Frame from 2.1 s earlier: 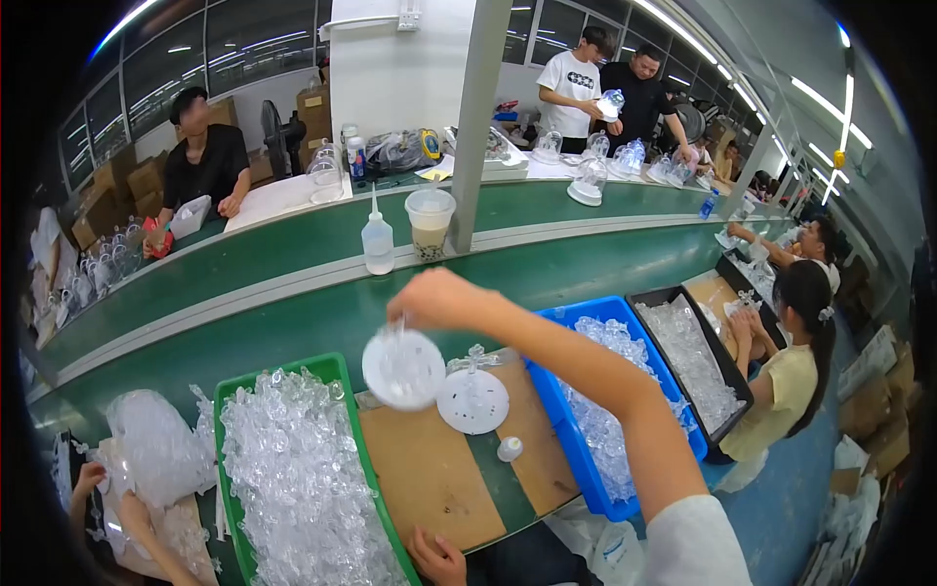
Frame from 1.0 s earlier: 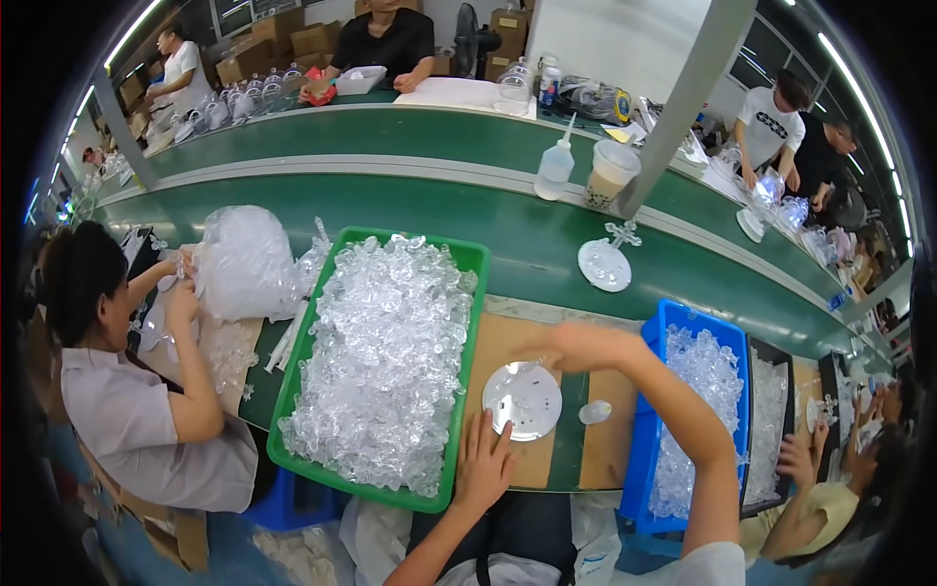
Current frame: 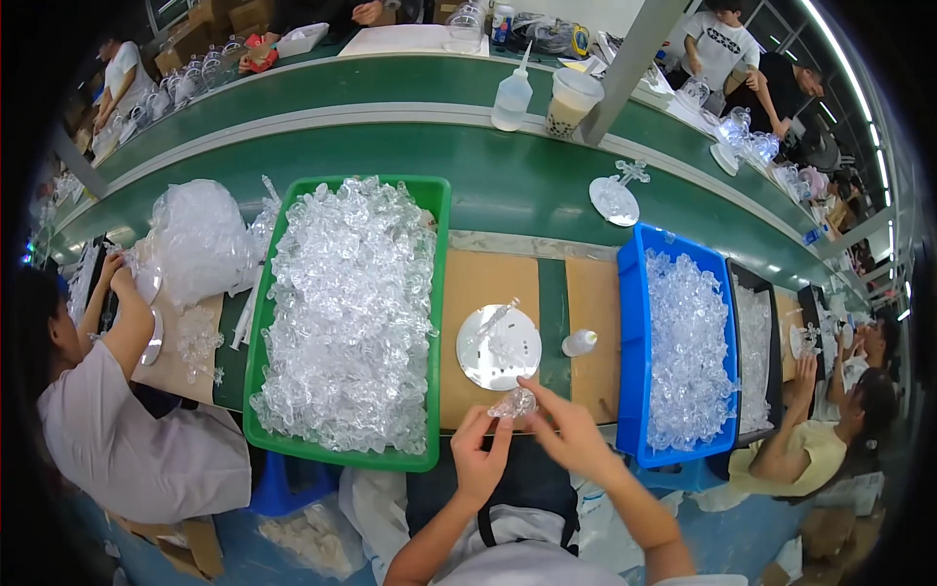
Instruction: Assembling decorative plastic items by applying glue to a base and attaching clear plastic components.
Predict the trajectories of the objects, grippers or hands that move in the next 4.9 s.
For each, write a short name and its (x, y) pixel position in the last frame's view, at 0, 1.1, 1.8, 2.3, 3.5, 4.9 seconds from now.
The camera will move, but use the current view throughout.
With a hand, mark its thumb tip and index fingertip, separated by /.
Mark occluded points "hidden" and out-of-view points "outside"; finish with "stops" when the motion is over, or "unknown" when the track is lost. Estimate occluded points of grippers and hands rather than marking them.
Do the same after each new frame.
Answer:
clear plastic figurine: (512, 404) (493, 360) (492, 366) (500, 358) (508, 358) (497, 357)
left hand: (509, 421)/(506, 407) (485, 406)/(485, 382) (487, 413)/(489, 385) (489, 412)/(491, 382) (493, 417)/(496, 384) (504, 406)/(495, 372)
right hand: (521, 426)/(520, 398) (484, 365)/(502, 353) (484, 363)/(499, 355) (492, 358)/(508, 351) (502, 353)/(517, 345) (481, 360)/(500, 353)

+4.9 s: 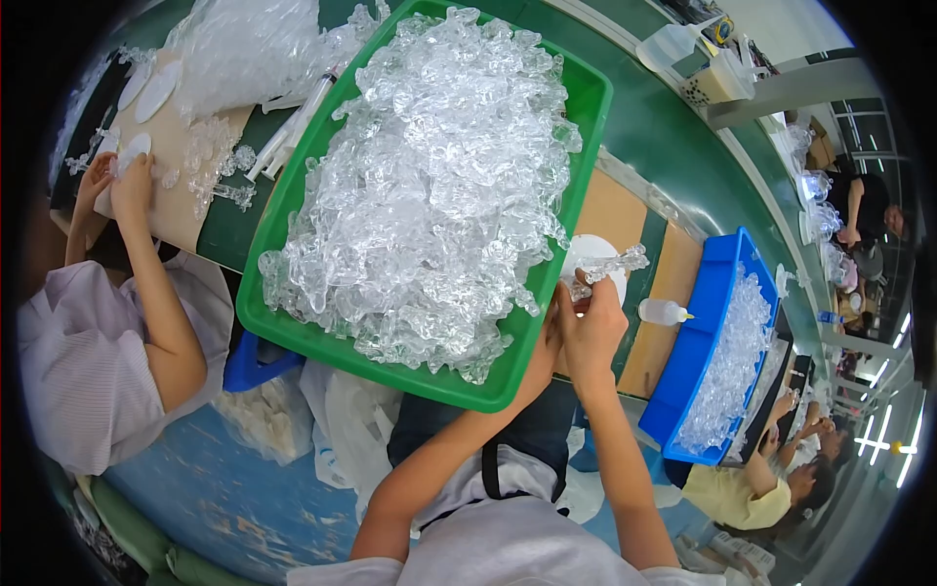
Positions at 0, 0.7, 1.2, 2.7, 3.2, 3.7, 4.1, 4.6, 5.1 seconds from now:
white round base with clear cross: (593, 272) (590, 280) (592, 275) (610, 296) (613, 292) (605, 287) (596, 287) (603, 291) (590, 290)
clear plastic figurine: (581, 290) (587, 297) (586, 291) (611, 325) (617, 324) (610, 315) (601, 315) (613, 319) (596, 324)
left hand: (555, 342)/(562, 303) (553, 345)/(559, 312) (553, 344)/(560, 310) (591, 335)/(589, 296) (598, 334)/(594, 296) (592, 325)/(585, 287) (583, 323)/(572, 286) (592, 335)/(588, 305) (570, 327)/(571, 316)
right hand: (562, 286)/(585, 287) (598, 288)/(604, 285) (571, 288)/(592, 288) (614, 328)/(620, 316) (621, 325)/(627, 312) (609, 319)/(620, 305) (598, 319)/(609, 307) (615, 321)/(619, 308) (585, 325)/(599, 317)

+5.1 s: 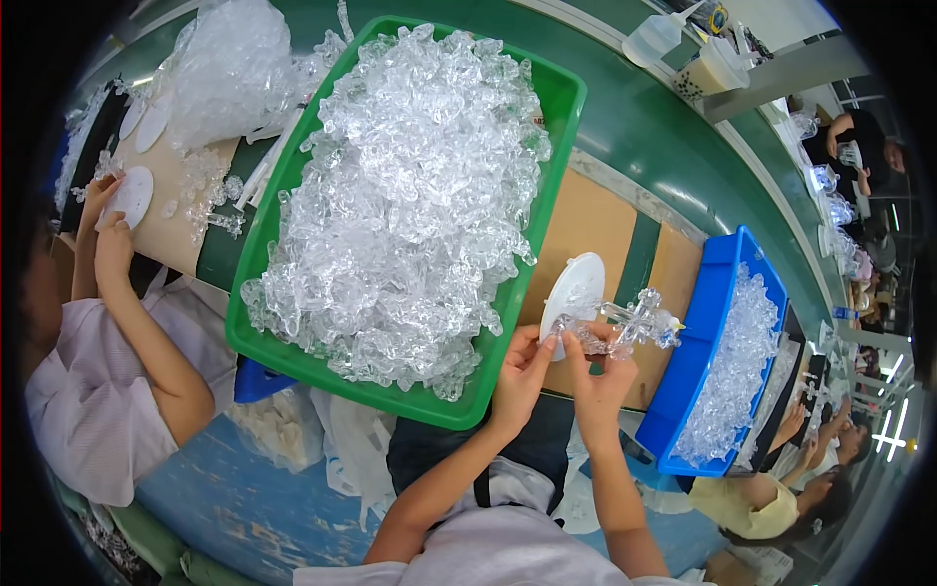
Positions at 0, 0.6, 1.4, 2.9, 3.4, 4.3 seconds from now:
white round base with clear cross: (574, 302) (568, 276) (549, 280) stops
small glue bottle with yellow nozzle: (654, 321) (654, 321) (654, 321) (573, 373) (560, 368) (575, 363)
clear plastic figurine: (583, 335) (535, 290) (518, 283) stops
small clear plastic ornament: hidden hidden (766, 297) (584, 311) stops
left hand: (553, 340)/(555, 329) (538, 355)/(531, 308) (521, 360)/(522, 323) (532, 323)/(546, 298) stops
right hand: (568, 338)/(584, 329) (547, 304)/(564, 286) (755, 298)/(766, 293) (573, 384)/(597, 360) (560, 382)/(577, 359) (571, 371)/(588, 354)

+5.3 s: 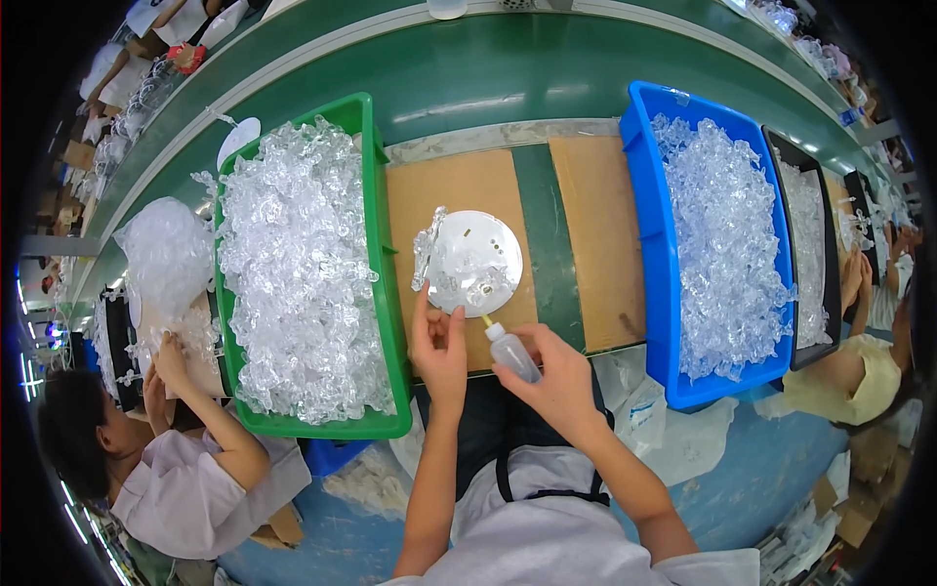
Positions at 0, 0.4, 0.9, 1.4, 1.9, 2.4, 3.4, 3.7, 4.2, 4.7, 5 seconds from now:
white round base with clear cross: (473, 262) (474, 263) (471, 265) (473, 264) (423, 235) (446, 34) stops
white round base with clear cross: (239, 142) (239, 142) (239, 142) (239, 142) (239, 142) (332, 91) (467, 260) (466, 273) (442, 277) (458, 274) (477, 277)
small glue bottle with yellow nozzle: (511, 353) (486, 344) (510, 341) (603, 243) stops
clear plastic figurine: hidden hidden hidden hidden hidden hidden hidden (317, 155) (475, 368) (506, 296) (502, 294)
left hand: (457, 308)/(439, 284) (445, 290)/(435, 270) (444, 293)/(433, 270) (471, 328)/(448, 300) (497, 356)/(487, 331) (500, 353)/(489, 329) (523, 328)/(495, 291) (522, 342)/(497, 306) (452, 360)/(488, 332) (471, 332)/(452, 302) (514, 342)/(496, 313)
right hand: (502, 365)/(519, 333) (478, 354)/(494, 330) (505, 349)/(520, 313) (586, 267)/(633, 230) (471, 180)/(455, 172) (361, 72)/(378, 50) (311, 178)/(309, 159) (325, 178)/(318, 163) (509, 378)/(465, 371) (522, 292)/(511, 284) (500, 302)/(504, 284)

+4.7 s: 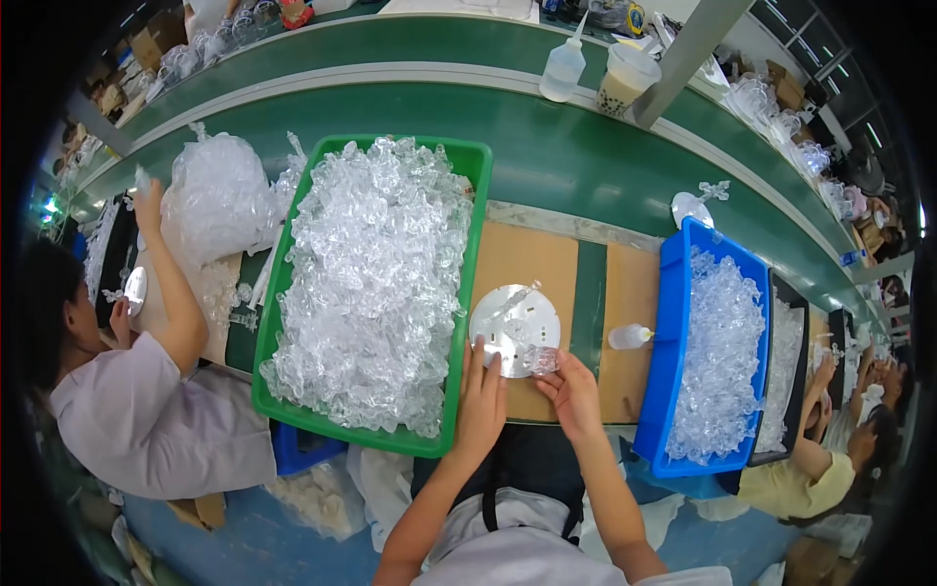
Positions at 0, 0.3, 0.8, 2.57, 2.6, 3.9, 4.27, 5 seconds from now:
clear plastic figurine: (539, 359) (538, 356) (514, 358) (503, 352) (504, 351) (501, 355) (496, 355) (493, 356)
small clear plastic ornament: hidden hidden hidden (704, 263) (699, 261) (544, 347) (541, 359) (532, 358)
left hand: (502, 381)/(492, 351) (529, 399)/(522, 371) (527, 404)/(517, 373) (527, 405)/(517, 367) (527, 403)/(518, 366) (519, 388)/(518, 360) (515, 379)/(514, 354) (511, 379)/(515, 356)
right hand: (555, 358)/(545, 350) (536, 362)/(540, 348) (508, 363)/(518, 349) (706, 264)/(704, 253) (704, 259)/(702, 249) (549, 355)/(555, 348) (542, 365)/(551, 356) (603, 355)/(637, 347)

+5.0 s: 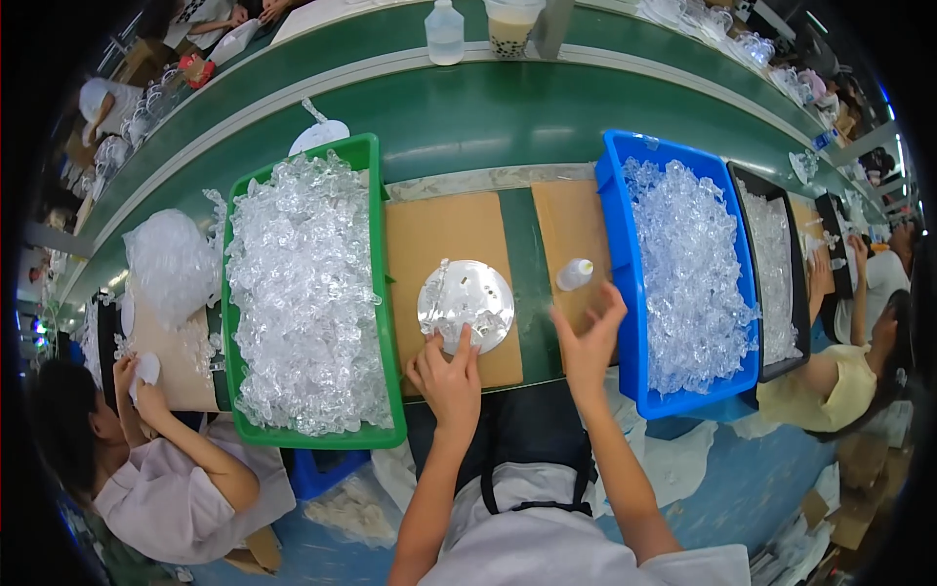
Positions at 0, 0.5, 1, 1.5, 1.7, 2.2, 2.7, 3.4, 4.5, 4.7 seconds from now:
small glue bottle with yellow nozzle: (574, 274) (538, 370) (529, 367) (531, 364) (521, 373) (509, 387) (489, 376) (571, 267) (564, 272) (564, 272)
left hand: (474, 350)/(470, 326) (470, 352)/(464, 328) (470, 351)/(463, 329) (472, 352)/(463, 329) (472, 351)/(465, 328) (455, 353)/(445, 332) (446, 332)/(437, 314) (448, 339)/(439, 314) (476, 373)/(457, 347) (475, 370)/(460, 347)
right hand: (559, 302)/(595, 284) (534, 385)/(543, 359) (524, 381)/(534, 362) (525, 380)/(538, 361) (517, 389)/(530, 369) (501, 402)/(518, 385) (482, 390)/(501, 377) (557, 278)/(583, 262) (464, 329)/(474, 319) (461, 329)/(472, 320)

